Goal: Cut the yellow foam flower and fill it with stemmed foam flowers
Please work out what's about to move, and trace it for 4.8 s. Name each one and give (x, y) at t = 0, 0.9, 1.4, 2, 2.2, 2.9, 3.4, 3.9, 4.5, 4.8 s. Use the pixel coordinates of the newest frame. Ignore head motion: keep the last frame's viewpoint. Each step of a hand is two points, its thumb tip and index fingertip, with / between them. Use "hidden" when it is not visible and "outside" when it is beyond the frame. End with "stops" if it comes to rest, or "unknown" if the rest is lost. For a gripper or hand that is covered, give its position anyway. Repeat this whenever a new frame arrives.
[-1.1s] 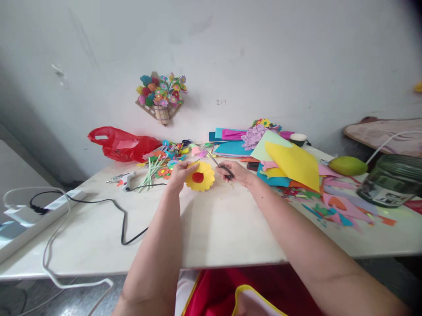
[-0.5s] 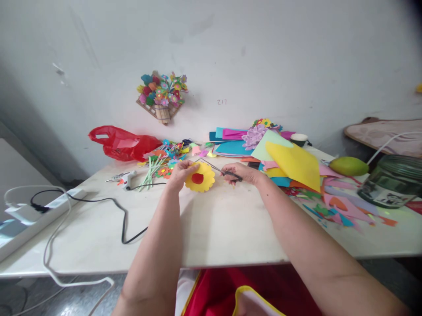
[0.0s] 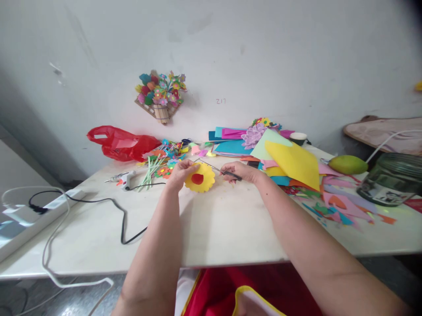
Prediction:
right hand: (221, 180)/(221, 177) (222, 180)/(219, 177) (221, 180)/(220, 178) (224, 183)/(221, 180) (224, 182)/(222, 179) (212, 175)/(213, 167) (214, 172)/(215, 168) (214, 177)/(214, 175) (212, 177)/(214, 176) (210, 177)/(214, 176)

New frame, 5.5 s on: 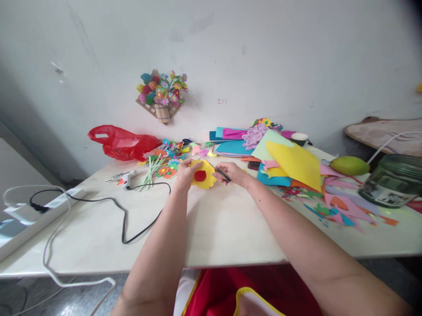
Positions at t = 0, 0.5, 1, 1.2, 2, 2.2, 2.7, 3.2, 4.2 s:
black-handled scissors: (218, 170) (218, 170) (217, 170) (217, 170) (221, 164) (220, 164) (220, 162) (221, 162) (219, 171)
right hand: (210, 176)/(215, 174) (210, 176)/(215, 174) (211, 175)/(214, 173) (210, 177)/(214, 174) (215, 171)/(218, 162) (216, 170)/(218, 161) (216, 169)/(217, 161) (214, 169)/(218, 161) (215, 177)/(215, 175)

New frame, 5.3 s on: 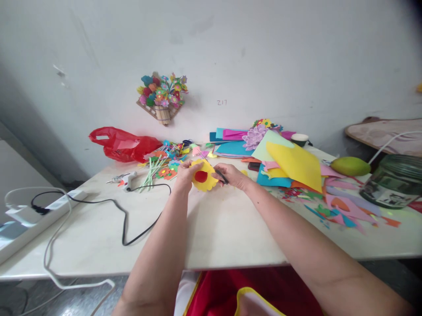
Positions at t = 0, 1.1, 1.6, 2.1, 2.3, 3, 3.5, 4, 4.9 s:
left hand: (203, 164)/(194, 169) (201, 166)/(194, 170) (210, 172)/(205, 174) (206, 167)/(201, 171) (205, 166)/(200, 170) (203, 164)/(197, 169) stops
right hand: (210, 177)/(213, 175) (213, 175)/(215, 171) (215, 174)/(216, 164) (213, 172)/(215, 166) (212, 172)/(215, 171) (213, 176)/(213, 175) stops

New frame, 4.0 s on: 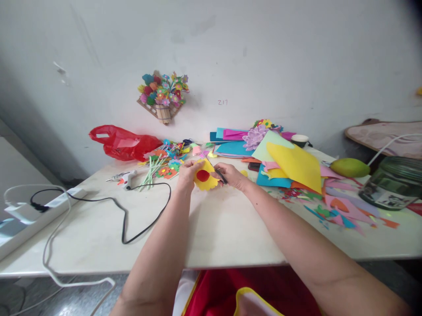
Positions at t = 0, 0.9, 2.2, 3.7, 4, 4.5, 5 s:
right hand: (209, 176)/(213, 174) (209, 178)/(213, 176) (215, 169)/(216, 165) (212, 176)/(213, 175) stops

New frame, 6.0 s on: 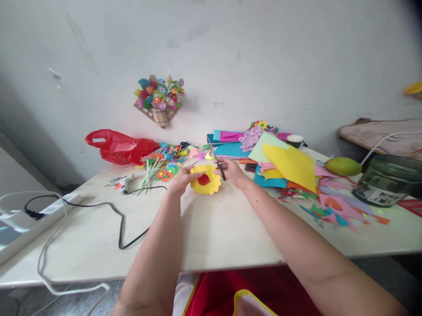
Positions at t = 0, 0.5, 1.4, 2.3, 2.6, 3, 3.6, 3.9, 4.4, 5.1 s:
black-handled scissors: (218, 164) (215, 167) (214, 174) (213, 172) (213, 173) (213, 175) (217, 168) (216, 168) (218, 163) (213, 170)
left hand: (204, 174)/(201, 174) (199, 169)/(196, 173) (200, 170)/(193, 174) (199, 167)/(194, 171) (198, 168)/(193, 172) (198, 169)/(193, 173) (200, 173)/(195, 175) (203, 174)/(200, 177) (202, 172)/(197, 175) (199, 167)/(195, 171)
right hand: (213, 172)/(214, 164) (212, 173)/(212, 171) (212, 180)/(212, 180) (209, 179)/(211, 179) (208, 180)/(211, 179) (208, 181)/(212, 181) (212, 178)/(213, 171) (211, 176)/(213, 168) (213, 172)/(215, 163) (211, 175)/(213, 177)

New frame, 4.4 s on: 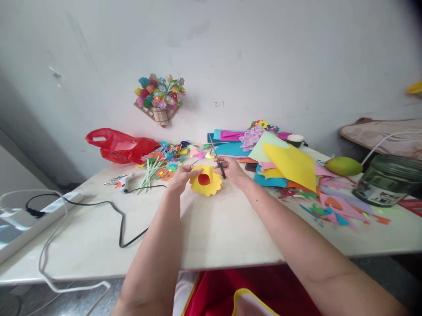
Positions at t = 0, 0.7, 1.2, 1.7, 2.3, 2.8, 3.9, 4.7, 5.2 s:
black-handled scissors: (218, 162) (214, 169) (214, 172) (213, 173) (212, 173) (212, 172) (218, 166) (218, 163) (214, 170)
right hand: (213, 171)/(215, 162) (211, 174)/(213, 176) (210, 179)/(210, 177) (208, 179)/(210, 178) (206, 179)/(210, 178) (206, 179)/(209, 178) (210, 173)/(213, 166) (213, 173)/(214, 164) (212, 174)/(212, 174)

